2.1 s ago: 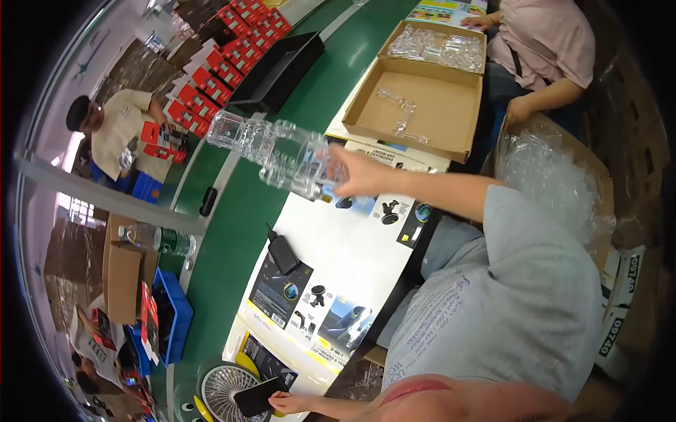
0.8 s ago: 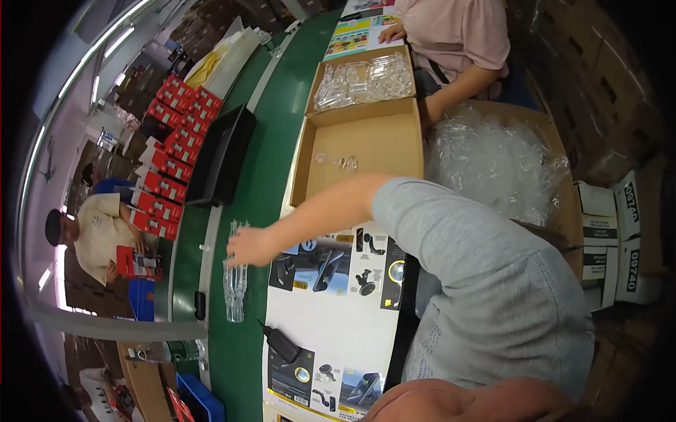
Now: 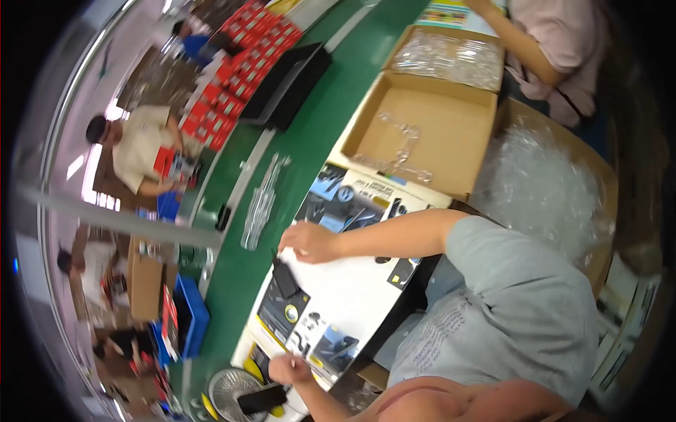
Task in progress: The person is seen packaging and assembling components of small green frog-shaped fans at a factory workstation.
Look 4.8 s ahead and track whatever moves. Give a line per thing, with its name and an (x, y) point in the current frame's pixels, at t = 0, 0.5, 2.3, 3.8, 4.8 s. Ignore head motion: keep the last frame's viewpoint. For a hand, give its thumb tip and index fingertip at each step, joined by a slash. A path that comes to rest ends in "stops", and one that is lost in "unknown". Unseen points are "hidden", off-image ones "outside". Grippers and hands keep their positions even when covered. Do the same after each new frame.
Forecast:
left hand: (288, 354)/(294, 360) (373, 289)/(369, 297) (337, 269)/(347, 279) (332, 272)/(344, 281) unknown
right hand: (297, 253)/(284, 252) (302, 248)/(314, 239) (301, 244)/(303, 248) (304, 247)/(318, 255) (301, 245)/(316, 254)

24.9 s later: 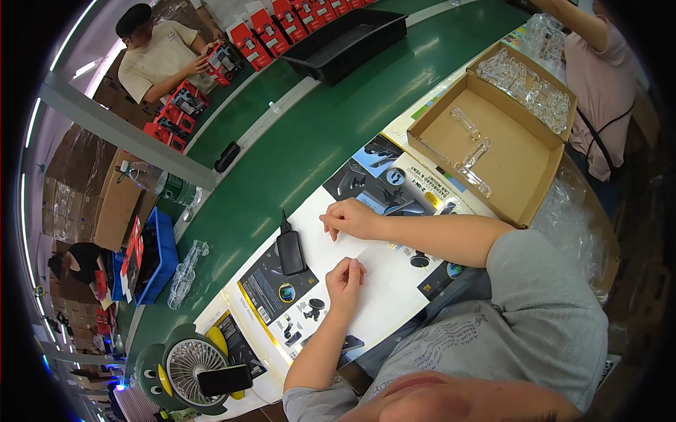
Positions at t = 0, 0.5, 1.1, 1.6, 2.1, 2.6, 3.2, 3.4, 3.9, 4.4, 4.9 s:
left hand: (354, 259)/(362, 273) (353, 259)/(361, 274) (353, 259)/(361, 273) (351, 258)/(359, 274) (355, 259)/(363, 273) (363, 257)/(369, 269) (382, 255)/(377, 266) (385, 260)/(377, 272) (276, 323)/(285, 326) (282, 310)/(287, 314) (279, 337)/(284, 341)
right hand: (322, 219)/(335, 235) (321, 219)/(336, 235) (321, 219)/(336, 236) (320, 220)/(335, 237) (323, 220)/(337, 236) (329, 216)/(340, 229) (333, 199)/(345, 215) (334, 196)/(346, 212) (328, 196)/(342, 211) (328, 189)/(339, 206) (392, 225)/(387, 226)

